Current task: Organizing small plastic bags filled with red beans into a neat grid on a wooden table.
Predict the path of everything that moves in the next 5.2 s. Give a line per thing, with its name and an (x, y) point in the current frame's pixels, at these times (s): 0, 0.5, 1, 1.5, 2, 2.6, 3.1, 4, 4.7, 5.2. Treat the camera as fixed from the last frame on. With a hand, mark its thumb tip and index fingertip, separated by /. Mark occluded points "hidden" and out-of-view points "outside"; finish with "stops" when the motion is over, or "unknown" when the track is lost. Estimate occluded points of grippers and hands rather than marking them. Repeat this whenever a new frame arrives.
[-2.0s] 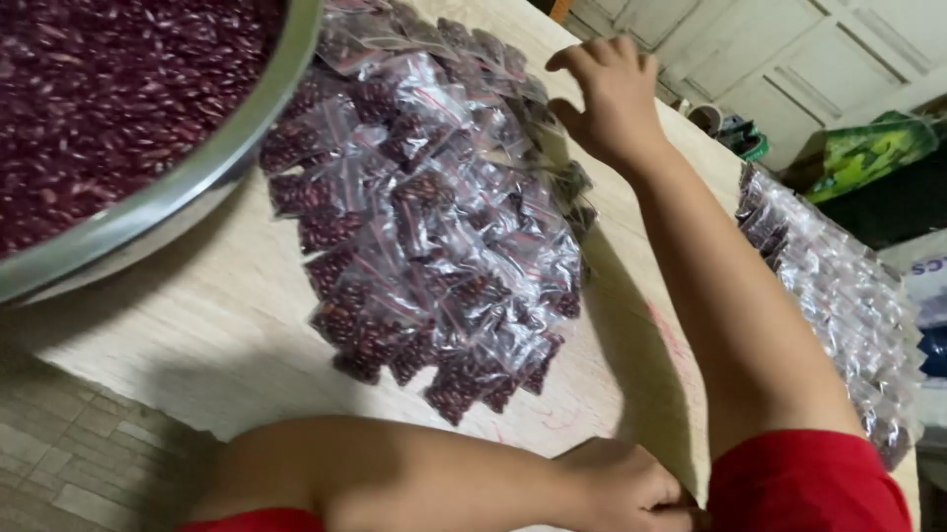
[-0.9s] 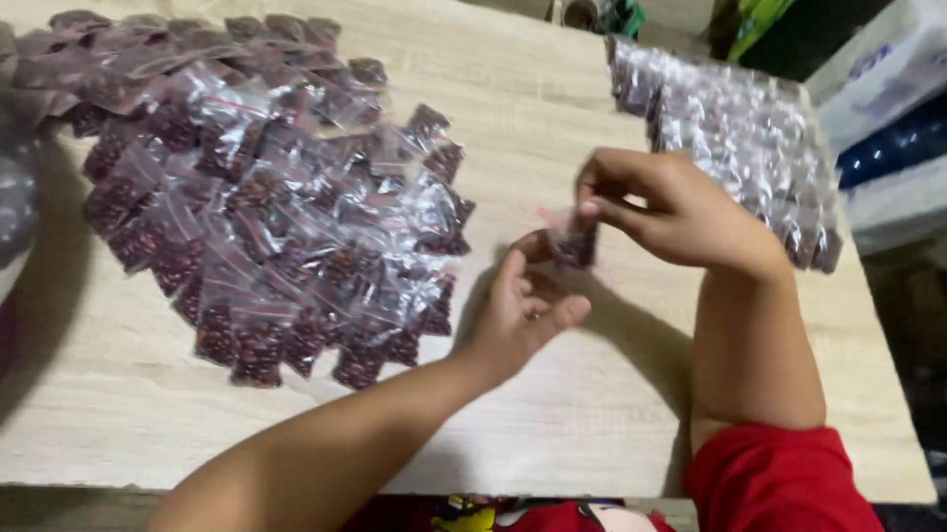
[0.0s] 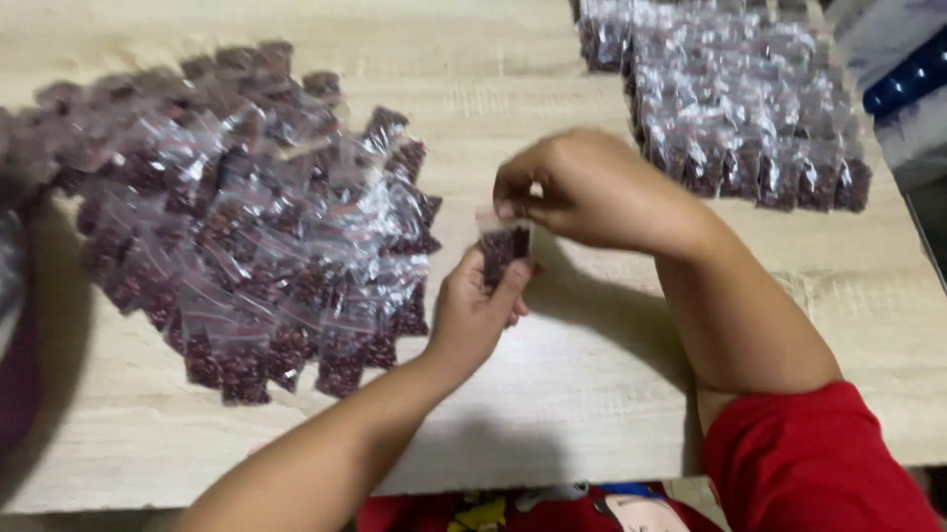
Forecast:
small bag of red beans: (503, 247) (513, 243) (526, 180) (610, 57) (598, 61) hidden hidden hidden hidden hidden
small bag of red beans: (320, 86) (320, 86) (320, 86) (320, 86) (320, 86) (333, 89) (463, 195) (518, 111) (619, 73) (606, 79)
left hand: (523, 259)/(515, 275) (528, 266)/(528, 272) (518, 262)/(518, 234) (525, 268)/(535, 253) (529, 272)/(543, 266) (525, 274)/(550, 294) (483, 257)/(432, 207) (539, 286)/(536, 254) (540, 297)/(547, 285) (546, 302)/(551, 294)
right hand: (509, 214)/(505, 215) (512, 206)/(524, 213) (531, 144)/(529, 149) (635, 25)/(622, 37) (558, 5)/outside (338, 93)/(340, 93) (471, 154)/(468, 155) (544, 80)/(545, 84) (645, 45)/(628, 41) (610, 54)/(600, 43)

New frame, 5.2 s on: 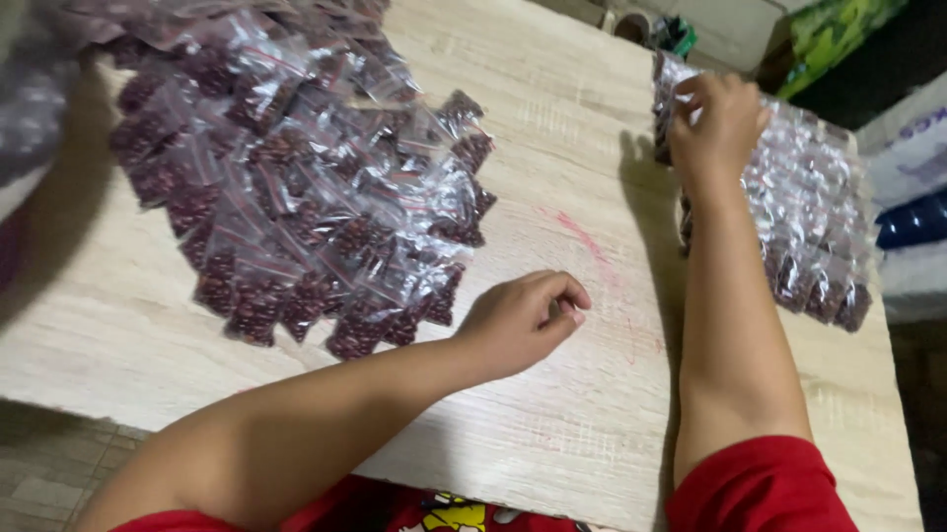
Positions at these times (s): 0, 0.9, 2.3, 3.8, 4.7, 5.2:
small bag of red beans: (472, 151) (479, 141) (539, 272) (673, 145) hidden hidden
small bag of red beans: (457, 114) (457, 114) (457, 114) (457, 114) (531, 166) (549, 253)
left hand: (577, 317)/(582, 312) (601, 360)/(601, 369) (515, 223)/(555, 238) (574, 314)/(578, 309) (580, 302)/(573, 276) (564, 262)/(562, 258)
right hand: (683, 112)/(678, 98) (495, 120)/(496, 124) (539, 245)/(542, 235) (714, 112)/(697, 103) (554, 136)/(564, 134) (565, 225)/(555, 203)

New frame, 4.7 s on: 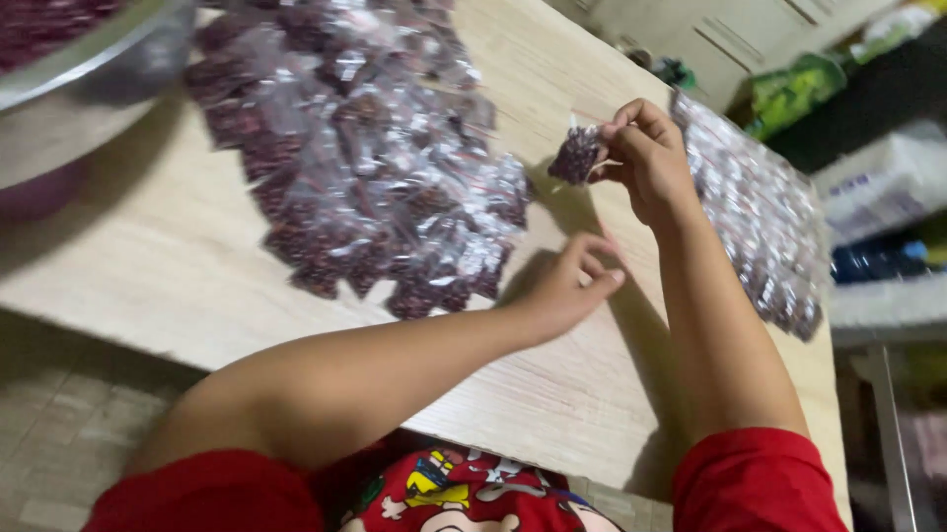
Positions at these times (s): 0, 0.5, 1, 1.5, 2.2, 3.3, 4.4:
small bag of red beans: (577, 154) (605, 227) (628, 218) (630, 216) (688, 190) (694, 194) hidden
left hand: (617, 276)/(610, 253) (612, 237)/(605, 235) (622, 232)/(616, 237) (627, 236)/(604, 248) (597, 253)/(597, 247) (633, 365)/(641, 361) (616, 255)/(616, 260)
right hand: (605, 129)/(614, 129) (622, 202)/(612, 182) (628, 169)/(627, 182) (616, 173)/(614, 180) (703, 171)/(698, 171) (563, 183)/(561, 179) (632, 191)/(638, 201)

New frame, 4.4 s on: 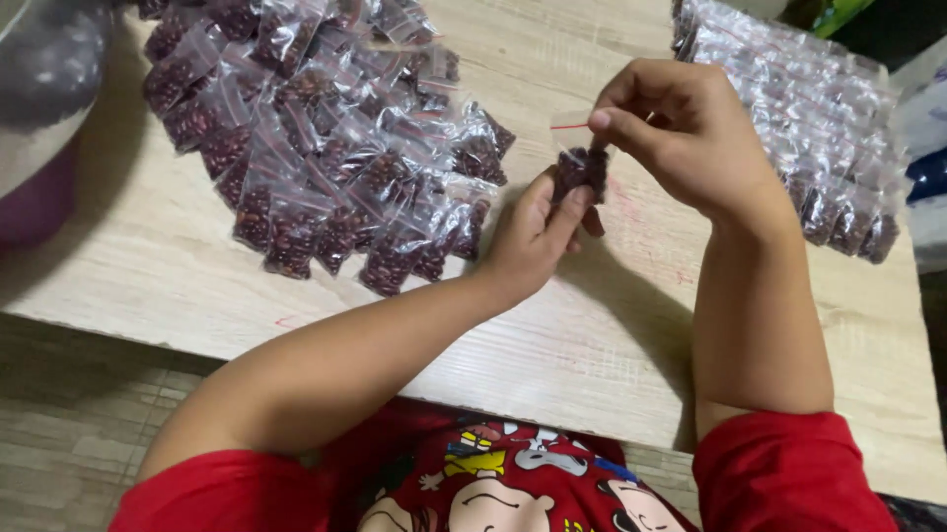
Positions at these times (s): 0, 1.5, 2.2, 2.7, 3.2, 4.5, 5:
small bag of red beans: (580, 168) (686, 131) hidden hidden hidden hidden hidden
small bag of red beans: hidden hidden hidden (450, 234) (571, 132) (713, 98) (696, 136)
left hand: (586, 192)/(594, 198) (587, 200)/(589, 190) (627, 304)/(629, 303) (617, 346)/(607, 340) (619, 258)/(599, 193) (593, 196)/(576, 152) (605, 221)/(595, 180)
right hand: (589, 116)/(598, 126) (724, 102)/(705, 99) (692, 71)/(680, 47) (460, 218)/(467, 198) (609, 142)/(607, 132) (759, 56)/(759, 67) (742, 116)/(714, 113)

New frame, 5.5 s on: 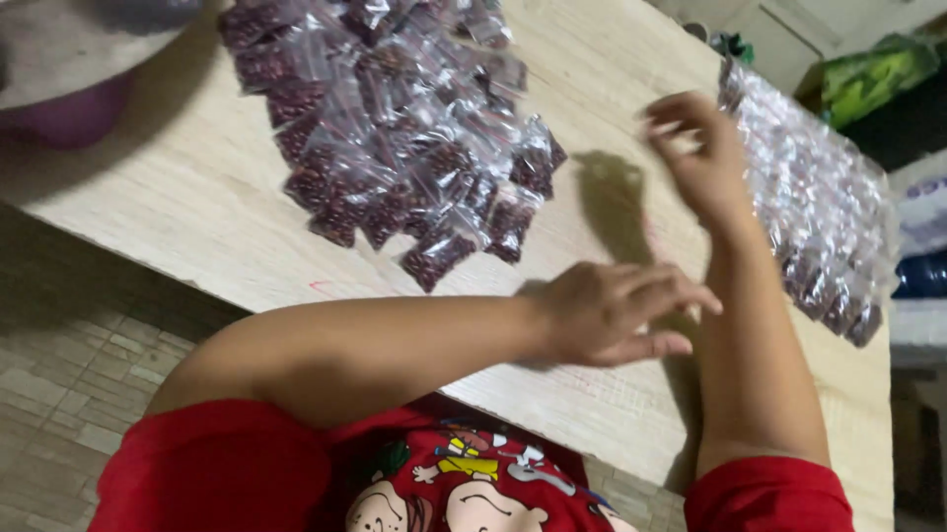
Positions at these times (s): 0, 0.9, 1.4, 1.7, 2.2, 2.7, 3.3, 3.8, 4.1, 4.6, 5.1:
small bag of red beans: hidden (612, 154) (650, 140) (725, 32) (709, 75) (712, 66) (703, 70) (713, 67) stops
small bag of red beans: hidden (505, 78) (505, 78) (505, 78) (505, 78) (505, 78) (505, 78) (505, 67) (495, 58) (636, 245) (630, 232)
left hand: (684, 348)/(709, 306) (640, 206)/(599, 161) (632, 215)/(615, 210) (649, 281)/(649, 267) (645, 283)/(646, 269) (642, 287)/(645, 274) (641, 287)/(647, 280) (643, 289)/(645, 285) (641, 283)/(645, 266) (669, 279)/(651, 267) (646, 246)/(640, 275)
right hand: (645, 131)/(646, 115) (657, 127)/(657, 136) (677, 111)/(669, 121) (740, 25)/(737, 30) (731, 73)/(718, 84) (740, 51)/(719, 59) (714, 60)/(693, 68) (508, 81)/(490, 46) (516, 28)/(517, 30) (651, 206)/(642, 206) (639, 204)/(628, 203)

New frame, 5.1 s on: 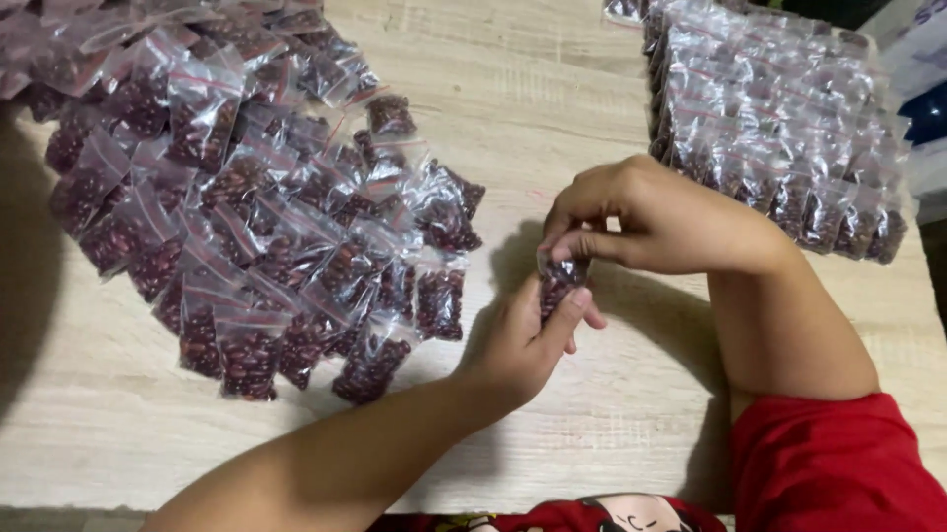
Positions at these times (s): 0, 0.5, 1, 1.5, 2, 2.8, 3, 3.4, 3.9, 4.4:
small bag of red beans: (561, 282) outside (651, 17) hidden hidden (651, 22) (651, 22) hidden hidden hidden
small bag of red beans: (389, 117) (389, 117) (389, 117) (389, 117) (392, 108) (551, 263) (554, 241) (635, 34) (642, 32) (608, 41)
left hand: (582, 295)/(592, 318) (590, 310)/(596, 290) (602, 325)/(606, 310) (601, 323)/(609, 311) (607, 325)/(610, 312) (573, 282)/(560, 299) (574, 286)/(563, 290) (591, 310)/(596, 303) (591, 316)/(598, 307) (585, 305)/(593, 315)
right hand: (554, 259)/(545, 255) outside outside (513, 6)/outside (416, 113)/(410, 108) (535, 240)/(538, 245) (546, 207)/(543, 207) (667, 7)/(641, 13) (666, 2)/outside (448, 77)/(436, 57)

